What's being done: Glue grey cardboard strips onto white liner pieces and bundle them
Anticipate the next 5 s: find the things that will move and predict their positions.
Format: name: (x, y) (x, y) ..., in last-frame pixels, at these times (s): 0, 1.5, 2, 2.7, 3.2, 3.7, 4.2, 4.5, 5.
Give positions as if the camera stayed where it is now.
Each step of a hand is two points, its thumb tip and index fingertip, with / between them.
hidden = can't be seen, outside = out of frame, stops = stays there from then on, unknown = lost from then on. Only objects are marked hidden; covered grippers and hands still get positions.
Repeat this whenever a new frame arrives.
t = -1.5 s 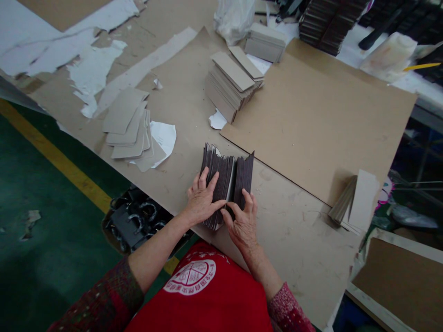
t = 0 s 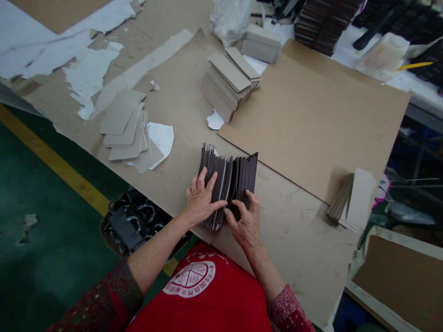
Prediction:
left hand: (223, 200)/(216, 174) (222, 201)/(216, 174) (223, 201)/(216, 174) (224, 201)/(215, 174) (225, 201)/(215, 174) (223, 200)/(215, 174) (217, 199)/(209, 173) (218, 198)/(200, 176) (222, 199)/(207, 180)

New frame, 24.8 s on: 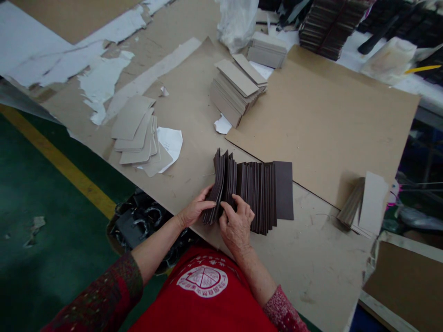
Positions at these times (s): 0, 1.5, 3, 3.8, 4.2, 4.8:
right hand: (226, 213)/(222, 203) (223, 213)/(221, 203) (219, 209)/(220, 205) (216, 210)/(220, 206) (223, 212)/(220, 202) (217, 210)/(219, 205)

